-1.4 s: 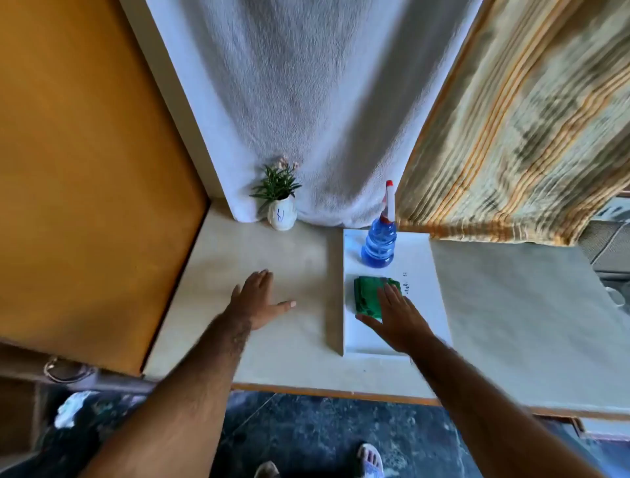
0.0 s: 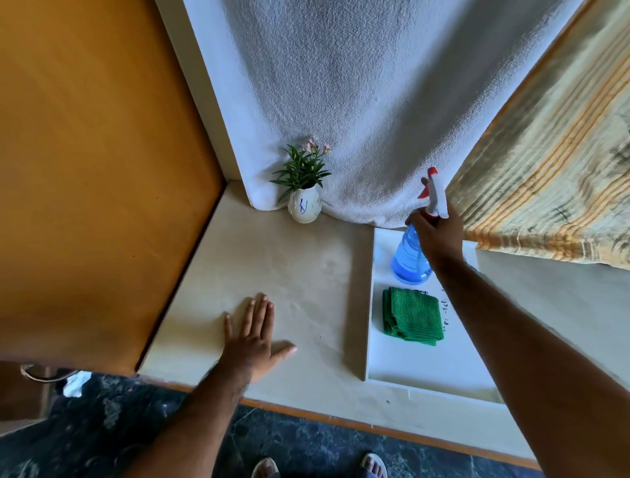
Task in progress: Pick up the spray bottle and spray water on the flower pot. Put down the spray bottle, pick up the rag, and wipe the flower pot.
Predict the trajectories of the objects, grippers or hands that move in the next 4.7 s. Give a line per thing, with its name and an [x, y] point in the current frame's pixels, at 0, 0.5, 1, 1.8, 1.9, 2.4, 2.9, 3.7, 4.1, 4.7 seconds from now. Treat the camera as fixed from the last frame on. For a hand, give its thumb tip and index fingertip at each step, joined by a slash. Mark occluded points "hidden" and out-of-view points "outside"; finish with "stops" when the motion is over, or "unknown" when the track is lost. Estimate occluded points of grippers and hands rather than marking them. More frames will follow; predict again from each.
blue spray bottle: [417, 242] [337, 274] [329, 272] [339, 268] [348, 252] [420, 220] [419, 240] [425, 239] stops
folded green rag: [412, 315] [412, 315] [412, 315] [412, 315] [412, 315] [412, 315] [412, 315] [409, 311] [409, 308] [302, 221]
right hand: [416, 221]/[420, 189] [324, 241]/[321, 231] [301, 228]/[310, 238] [327, 222]/[326, 232] [341, 200]/[341, 216] [422, 179]/[430, 176] [412, 200]/[423, 202] [415, 335]/[409, 304] [419, 330]/[406, 299] [324, 229]/[309, 214]

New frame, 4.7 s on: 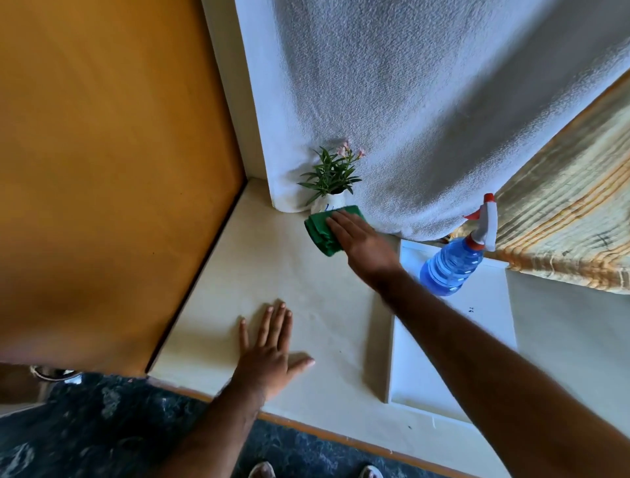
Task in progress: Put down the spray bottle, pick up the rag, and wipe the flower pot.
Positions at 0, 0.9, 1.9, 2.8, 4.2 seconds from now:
folded green rag: [333, 230] [310, 225] [323, 218] [315, 226] [383, 281]
right hand: [355, 240]/[338, 221] [322, 234]/[308, 227] [347, 236]/[327, 216] [339, 240]/[318, 222] [391, 290]/[380, 263]

